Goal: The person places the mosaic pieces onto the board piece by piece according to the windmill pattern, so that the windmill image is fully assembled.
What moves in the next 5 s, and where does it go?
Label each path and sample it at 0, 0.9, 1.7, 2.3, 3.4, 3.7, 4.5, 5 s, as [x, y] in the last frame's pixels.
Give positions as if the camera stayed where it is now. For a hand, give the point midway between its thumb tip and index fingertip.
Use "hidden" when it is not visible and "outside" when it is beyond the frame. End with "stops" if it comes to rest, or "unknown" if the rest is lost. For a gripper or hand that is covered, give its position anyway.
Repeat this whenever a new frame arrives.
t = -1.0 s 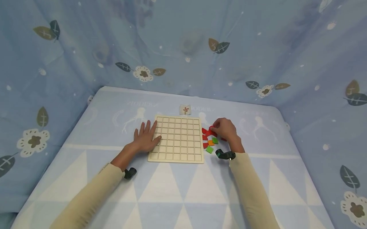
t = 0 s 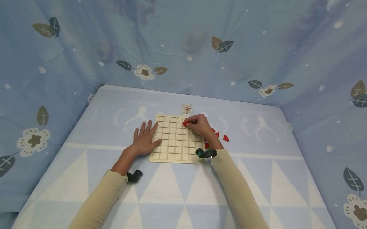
red quarter-circle mosaic piece: [186, 123] [178, 126] stops
red quarter-circle mosaic piece: [213, 130] [213, 130] [213, 131] [213, 132] [196, 130] [185, 129] [178, 128] [179, 129]
right hand: [184, 123] [178, 126] [202, 127] [209, 132] [195, 130] [184, 129] [178, 128] [179, 128]

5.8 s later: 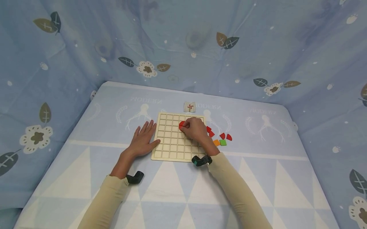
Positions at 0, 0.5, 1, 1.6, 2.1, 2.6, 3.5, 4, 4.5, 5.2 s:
red quarter-circle mosaic piece: [209, 129] [209, 129] [209, 129] [209, 129] [209, 129] [209, 129] [208, 128] [209, 123] [201, 123] [193, 124]
right hand: [181, 128] [180, 128] [182, 129] [183, 125] [182, 122] [196, 124] [207, 129] [204, 124] [197, 124] [190, 125]

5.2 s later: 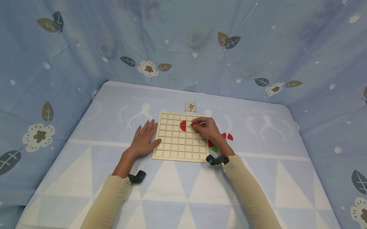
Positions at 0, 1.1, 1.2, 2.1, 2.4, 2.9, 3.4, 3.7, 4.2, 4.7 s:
red quarter-circle mosaic piece: [194, 124] [189, 128] stops
red quarter-circle mosaic piece: [213, 134] [213, 134] [213, 134] [213, 134] [213, 134] [213, 134] [213, 134] [212, 133] [208, 130] [196, 129]
right hand: [191, 124] [189, 127] [189, 127] [187, 127] [188, 127] [193, 125] [213, 131] [212, 134] [208, 130] [196, 128]

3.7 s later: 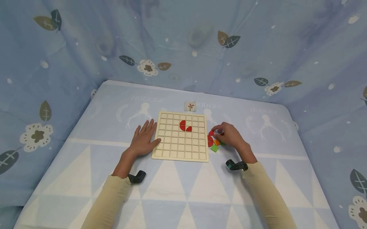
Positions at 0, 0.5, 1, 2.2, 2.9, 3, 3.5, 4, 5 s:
red quarter-circle mosaic piece: [212, 133] [208, 129] [196, 128] stops
red quarter-circle mosaic piece: hidden hidden hidden [221, 132] [221, 134] [220, 134] [219, 131] [195, 134] [188, 134]
right hand: [212, 134] [208, 130] [196, 127] [216, 133] [221, 136] [220, 135] [216, 131] [195, 133] [187, 134]

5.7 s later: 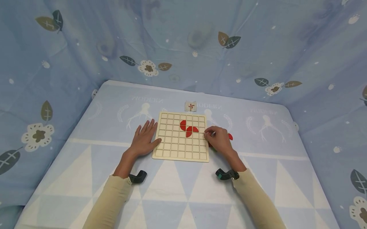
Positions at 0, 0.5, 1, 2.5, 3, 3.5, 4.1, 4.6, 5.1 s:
red quarter-circle mosaic piece: [231, 137] [231, 136] [226, 134] [184, 134] [185, 132] [193, 139] [193, 135] [193, 137] hidden
right hand: [203, 134] [227, 137] [223, 134] [181, 129] [185, 128] [193, 136] [190, 136] [190, 134] [190, 137]

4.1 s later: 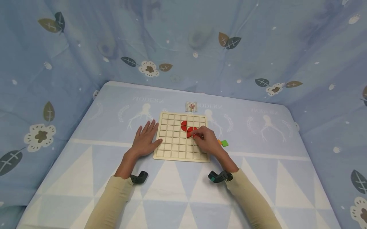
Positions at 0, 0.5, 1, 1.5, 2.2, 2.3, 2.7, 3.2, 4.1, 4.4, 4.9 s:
red quarter-circle mosaic piece: [189, 134] [189, 134] [189, 134] [190, 136] [190, 133] [190, 134] [190, 133] [188, 133] [190, 138] [188, 141] [183, 143]
red quarter-circle mosaic piece: [194, 135] [194, 137] hidden hidden hidden hidden hidden hidden [194, 145] stops

